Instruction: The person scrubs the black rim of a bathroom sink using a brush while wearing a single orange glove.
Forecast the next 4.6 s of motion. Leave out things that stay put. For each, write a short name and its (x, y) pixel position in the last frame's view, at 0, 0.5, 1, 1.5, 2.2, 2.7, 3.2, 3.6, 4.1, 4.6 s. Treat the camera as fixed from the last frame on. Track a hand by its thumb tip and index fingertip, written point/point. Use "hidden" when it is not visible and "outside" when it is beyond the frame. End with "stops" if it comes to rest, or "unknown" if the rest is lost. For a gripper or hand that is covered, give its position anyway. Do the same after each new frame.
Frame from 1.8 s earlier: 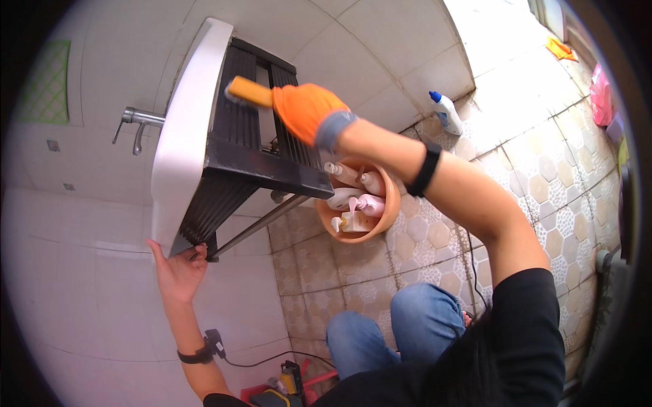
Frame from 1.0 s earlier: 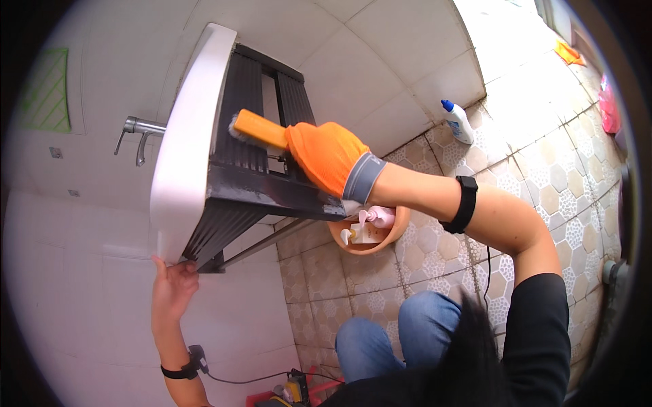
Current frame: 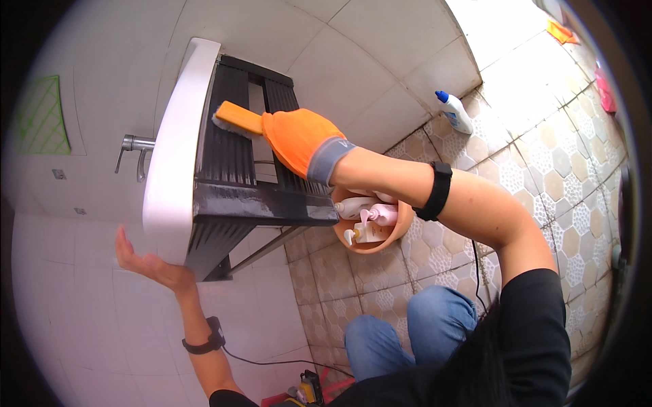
yellow scrub brush: (239, 119) (233, 115) (234, 84) (233, 64) (233, 74) (272, 179) (306, 146) (297, 106) (300, 113) (292, 88)
left hand: (148, 254)/(123, 230) (145, 251)/(114, 231) (145, 252)/(117, 228) (159, 241)/(120, 226) (159, 239)/(122, 226) (149, 248)/(124, 220) (149, 248)/(126, 219) (150, 251)/(125, 220) (159, 242)/(122, 225) (161, 243)/(126, 223)
right hand: (279, 140)/(279, 131) (265, 133)/(269, 124) (259, 99)/(263, 97) (256, 80)/(259, 81) (261, 91)/(264, 86) (321, 205)/(318, 188) (337, 179)/(333, 163) (314, 122)/(318, 122) (316, 132)/(320, 130) (306, 99)/(312, 103)

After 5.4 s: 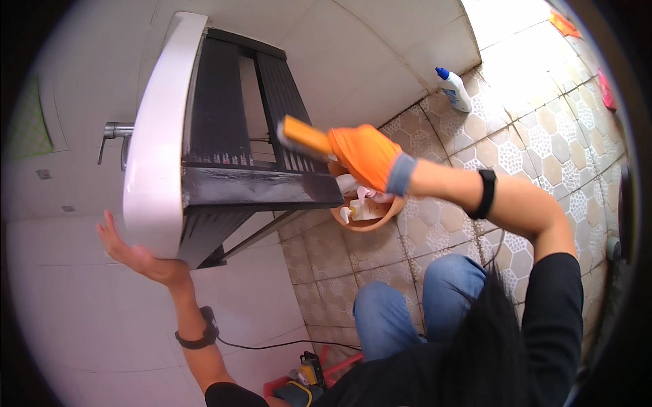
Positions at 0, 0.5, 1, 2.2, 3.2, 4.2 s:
yellow scrub brush: (307, 136) (330, 160) (311, 140) (296, 169) (231, 114) (226, 38)
right hand: (338, 159)/(338, 151) (356, 182)/(354, 161) (345, 164)/(348, 148) (341, 194)/(335, 174) (273, 125)/(272, 118) (249, 48)/(254, 45)

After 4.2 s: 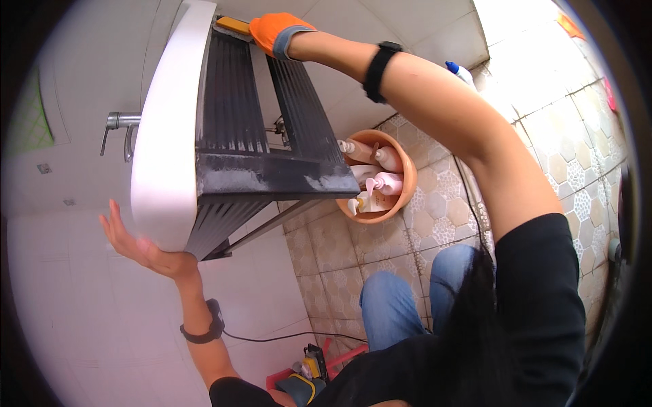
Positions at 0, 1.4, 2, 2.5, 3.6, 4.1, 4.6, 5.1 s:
yellow scrub brush: (234, 25) (234, 33) (279, 102) (268, 95) (333, 152) (336, 129) (329, 124) (347, 171)
left hand: (143, 238)/(120, 201) (144, 241)/(120, 205) (141, 239)/(118, 204) (143, 238)/(119, 203) (142, 209)/(108, 200) (272, 282)/(244, 280) (303, 287)/(285, 275) (314, 293)/(298, 282)
right hand: (259, 36)/(263, 33) (261, 38)/(267, 37) (323, 118)/(322, 108) (307, 109)/(305, 97) (379, 179)/(367, 173) (390, 139)/(375, 130) (362, 134)/(353, 127) (368, 195)/(385, 195)

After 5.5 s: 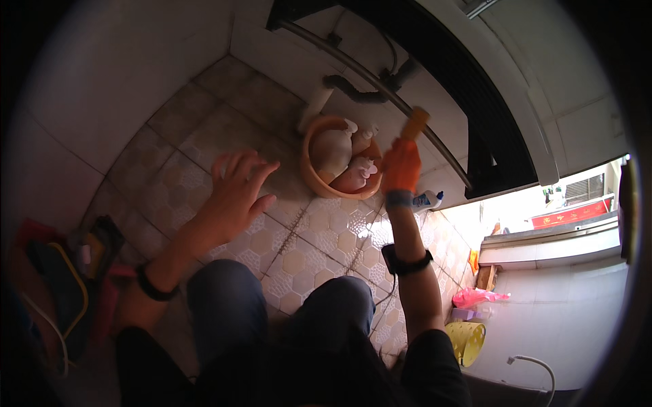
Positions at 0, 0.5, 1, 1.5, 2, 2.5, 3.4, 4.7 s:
yellow scrub brush: (415, 124) (292, 34) (462, 182) (312, 44) (448, 164) (339, 57) (288, 47) (275, 41)
left hand: (269, 196)/(277, 166) (224, 203)/(227, 172) (227, 201)/(228, 173) (229, 203)/(231, 172) (228, 198)/(233, 168) (238, 203)/(241, 170) (225, 214)/(224, 182) (202, 230)/(194, 200)
right hand: (390, 145)/(394, 150) (281, 63)/(300, 56) (446, 195)/(447, 194) (299, 72)/(308, 66) (435, 181)/(438, 179) (323, 83)/(327, 81) (276, 60)/(271, 63) (286, 69)/(292, 61)

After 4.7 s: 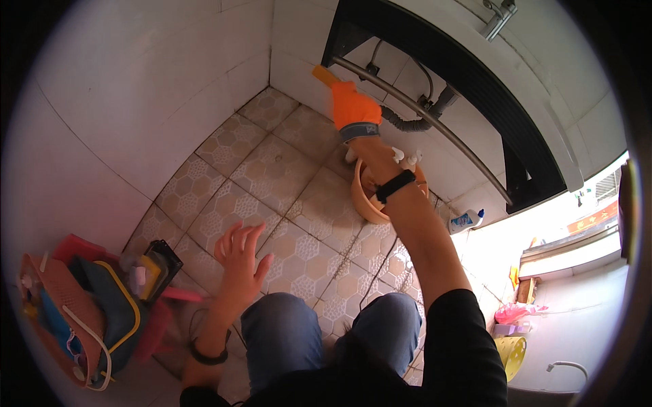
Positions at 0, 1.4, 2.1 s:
left hand: (270, 256)/(262, 227) (284, 248)/(278, 220) (280, 251)/(273, 219)
right hand: (339, 103)/(344, 95) (348, 78)/(352, 67) (345, 83)/(350, 73)

